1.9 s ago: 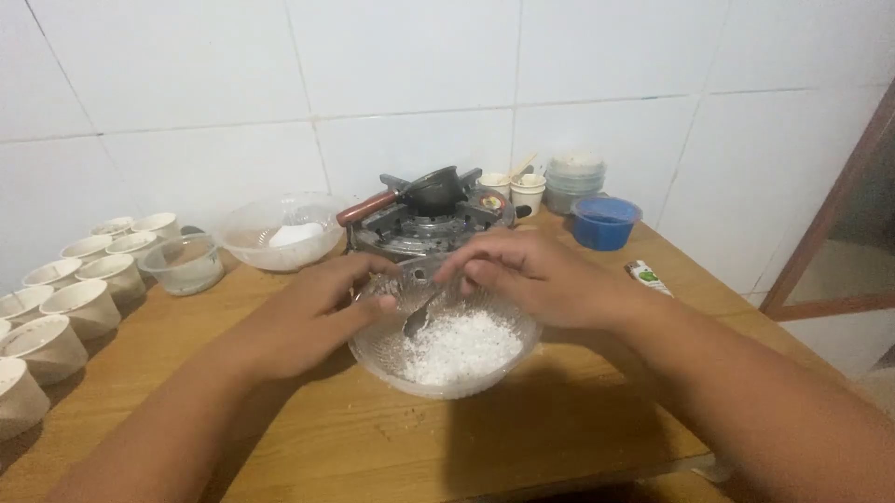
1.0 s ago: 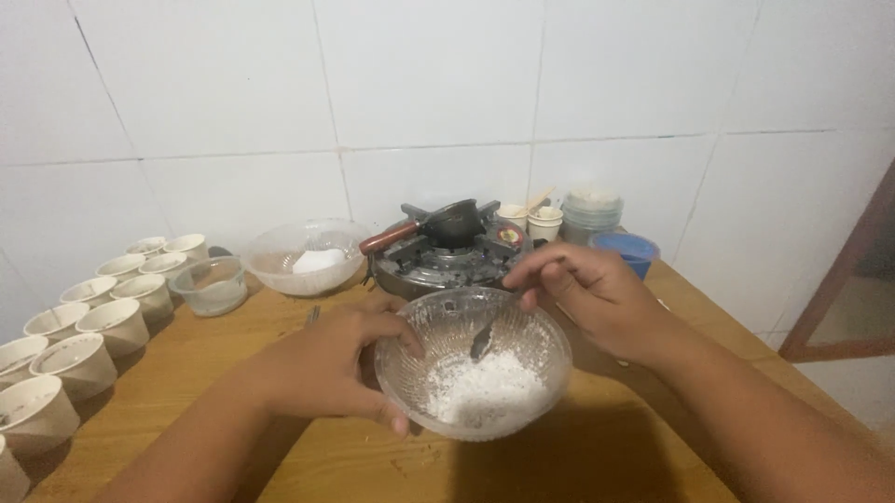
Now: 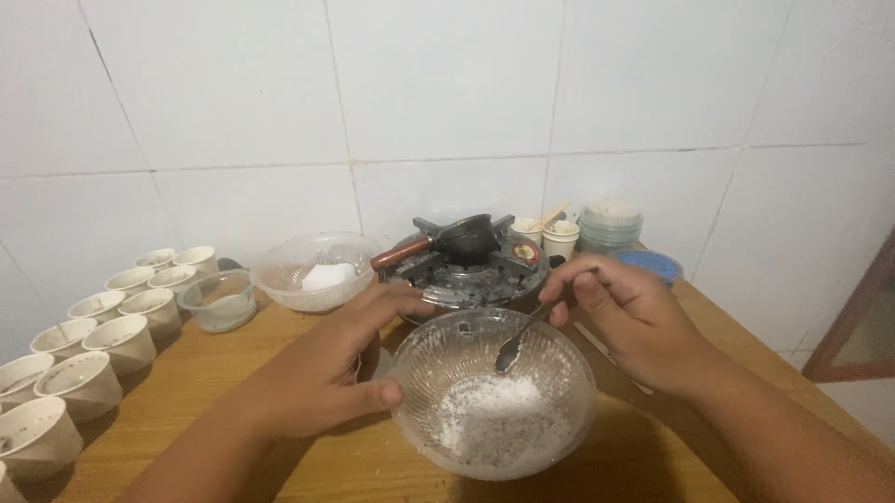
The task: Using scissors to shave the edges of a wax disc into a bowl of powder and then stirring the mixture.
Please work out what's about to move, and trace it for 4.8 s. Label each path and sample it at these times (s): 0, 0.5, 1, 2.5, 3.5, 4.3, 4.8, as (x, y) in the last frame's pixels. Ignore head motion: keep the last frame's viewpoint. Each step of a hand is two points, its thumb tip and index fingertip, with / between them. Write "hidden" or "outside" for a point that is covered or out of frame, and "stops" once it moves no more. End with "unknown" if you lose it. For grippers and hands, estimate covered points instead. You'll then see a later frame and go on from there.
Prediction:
clear ribbed bowl of white wax shavings: (492, 395) (493, 399) (493, 412) (500, 417) stops
long metal spoon: (533, 320) (534, 332) (526, 381) (524, 383) (548, 395) stops
black-handled scissors: (320, 348) (320, 348) (320, 348) (320, 348) (320, 348) (320, 348) (305, 377)
left hand: (397, 389)/(434, 312) (409, 390)/(427, 340) (415, 478)/(436, 342) (377, 393)/(380, 333) (380, 389)/(390, 368) (327, 379)/(307, 405) (323, 381)/(274, 429)
right hand: (576, 278)/(544, 301) (564, 293)/(553, 314) (551, 319)/(539, 338) (556, 308)/(537, 321) (656, 328)/(726, 367) (622, 271)/(655, 268) (605, 276)/(627, 285)

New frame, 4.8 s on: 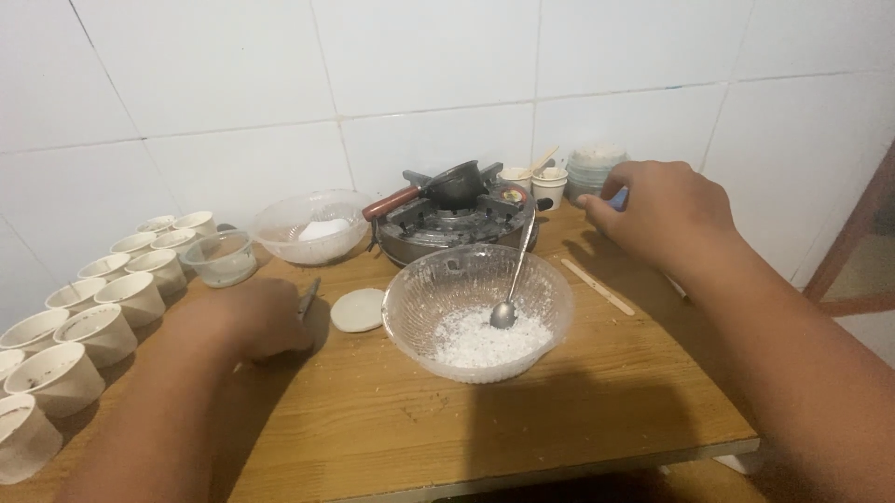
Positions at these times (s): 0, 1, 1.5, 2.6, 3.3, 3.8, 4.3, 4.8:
black-handled scissors: (305, 307) (500, 157) (535, 174) (537, 180) (498, 219) stops
white wax disc: (358, 310) (358, 310) (358, 310) (350, 226) (434, 206) (444, 212) stops
left hand: (321, 308)/(279, 354) (531, 183)/(510, 151) (435, 183)/(422, 155) (355, 269)/(335, 210) (472, 229)/(441, 183) (480, 221)/(454, 190) (459, 226)/(449, 194) (452, 221)/(440, 191)
right hand: (585, 198)/(608, 209) (528, 215)/(512, 187) (543, 222)/(510, 185) (517, 218)/(524, 168) (510, 269)/(496, 204) (533, 262)/(513, 207) (525, 271)/(509, 213) (547, 262)/(513, 210)

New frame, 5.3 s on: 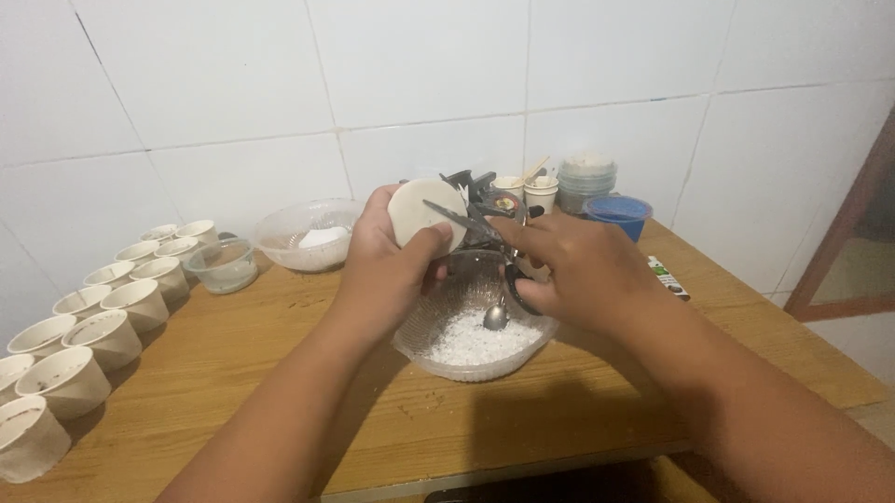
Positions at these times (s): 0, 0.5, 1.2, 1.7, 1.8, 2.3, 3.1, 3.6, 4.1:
black-handled scissors: (488, 231) (488, 226) (494, 237) (517, 233) (515, 236) (505, 233) (491, 247) (502, 247) (490, 246)
white wax disc: (427, 218) (422, 210) (442, 213) (425, 223) (423, 230) (429, 213) (433, 235) (430, 236) (423, 229)
left hand: (446, 231)/(436, 198) (443, 226)/(428, 195) (443, 220)/(466, 229) (423, 225)/(414, 208) (421, 231)/(412, 213) (418, 221)/(411, 197) (418, 225)/(424, 208) (418, 226)/(419, 213) (412, 217)/(416, 207)
right hand: (524, 276)/(499, 228) (527, 273)/(499, 223) (514, 283)/(480, 243) (536, 292)/(531, 240) (536, 289)/(533, 239) (531, 277)/(523, 226) (512, 299)/(503, 247) (540, 294)/(513, 253) (510, 301)/(504, 252)

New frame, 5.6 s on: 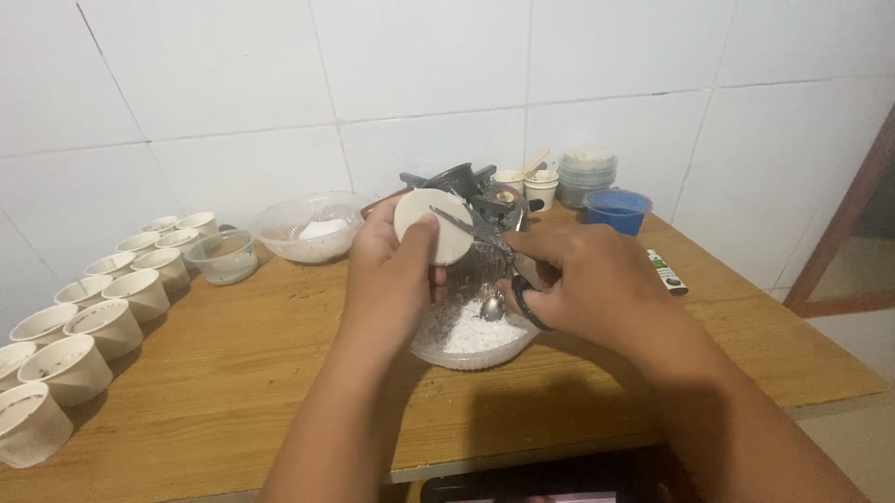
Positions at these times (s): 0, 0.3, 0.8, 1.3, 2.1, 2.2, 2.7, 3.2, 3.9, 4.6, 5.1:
black-handled scissors: (489, 238) (494, 237) (493, 238) (500, 241) (495, 228) (495, 227) (503, 231) (503, 222) (489, 225) (485, 236) (490, 235)
white wax disc: (434, 226) (434, 230) (432, 226) (429, 227) (425, 205) (425, 207) (408, 196) (410, 205) (432, 215) (429, 224) (421, 224)
left hand: (429, 220)/(429, 207) (429, 224)/(432, 207) (430, 219)/(423, 206) (425, 216)/(418, 205) (426, 214)/(416, 190) (426, 215)/(413, 193) (409, 205)/(391, 187) (410, 210)/(397, 190) (432, 214)/(422, 189) (431, 221)/(420, 201) (422, 223)/(417, 203)
right hand: (508, 290)/(508, 242) (517, 293)/(507, 243) (508, 290)/(508, 244) (536, 288)/(510, 247) (523, 268)/(518, 222) (532, 264)/(522, 215) (558, 272)/(527, 222) (525, 267)/(523, 216) (523, 279)/(508, 229) (502, 285)/(504, 239) (528, 287)/(504, 240)

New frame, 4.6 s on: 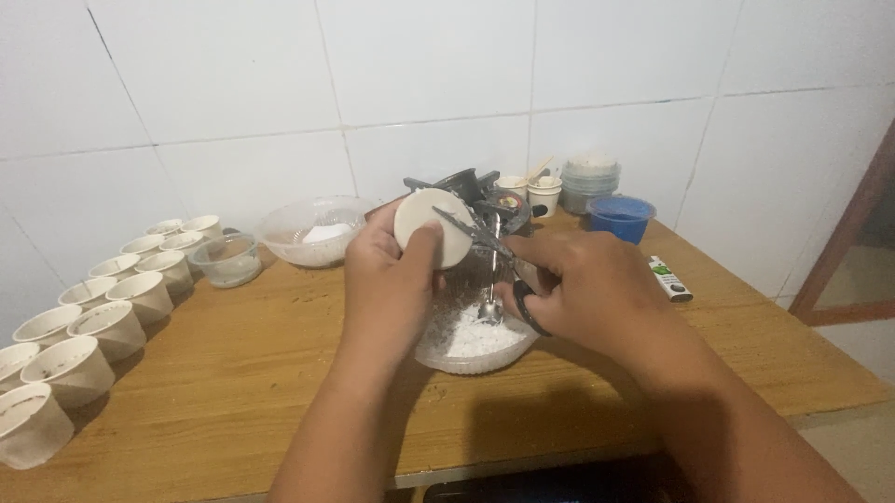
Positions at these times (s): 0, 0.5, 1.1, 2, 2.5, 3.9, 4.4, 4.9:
white wax disc: (434, 228) (425, 227) (415, 216) (434, 227) (429, 229) (430, 227) (427, 227) (425, 216)
left hand: (435, 225)/(425, 205) (427, 227)/(422, 207) (418, 229)/(405, 201) (440, 235)/(425, 195) (435, 229)/(420, 196) (436, 231)/(423, 193) (433, 234)/(418, 191) (409, 216)/(411, 180)
right hand: (506, 289)/(509, 244) (533, 291)/(508, 245) (527, 274)/(519, 225) (512, 290)/(508, 240) (522, 284)/(506, 238) (513, 293)/(511, 246) (540, 285)/(515, 242) (514, 278)/(517, 233)

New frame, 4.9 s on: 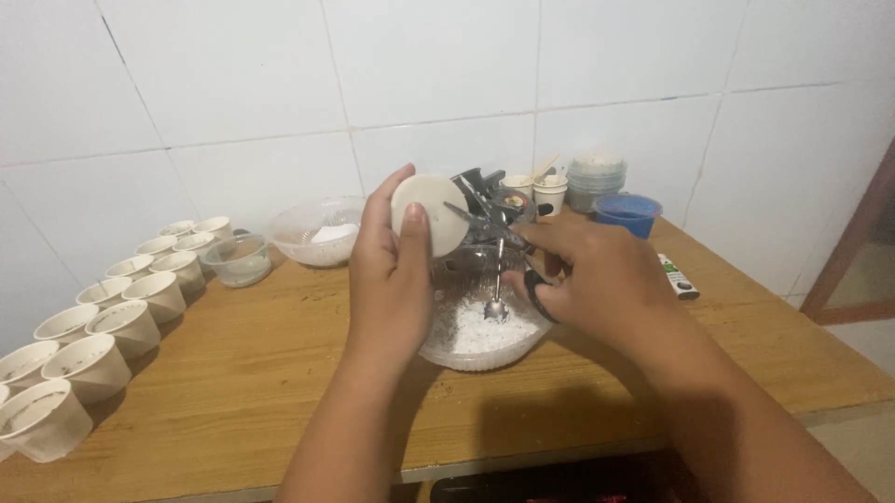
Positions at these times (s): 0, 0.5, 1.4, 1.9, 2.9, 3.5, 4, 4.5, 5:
white wax disc: (429, 215) (444, 228) (446, 233) (434, 216) (441, 226) (441, 226) (437, 225) (433, 222) (444, 227)
left hand: (414, 215)/(416, 181) (451, 233)/(426, 210) (442, 226)/(434, 210) (437, 228)/(420, 196) (437, 225)/(431, 194) (435, 225)/(430, 195) (429, 224)/(428, 195) (427, 222)/(424, 196) (438, 223)/(436, 196)
right hand: (518, 276)/(521, 232) (520, 267)/(526, 217) (530, 276)/(522, 235) (516, 285)/(520, 243) (535, 288)/(524, 247) (514, 289)/(522, 247) (524, 288)/(522, 251) (514, 289)/(519, 256) (527, 283)/(531, 255)

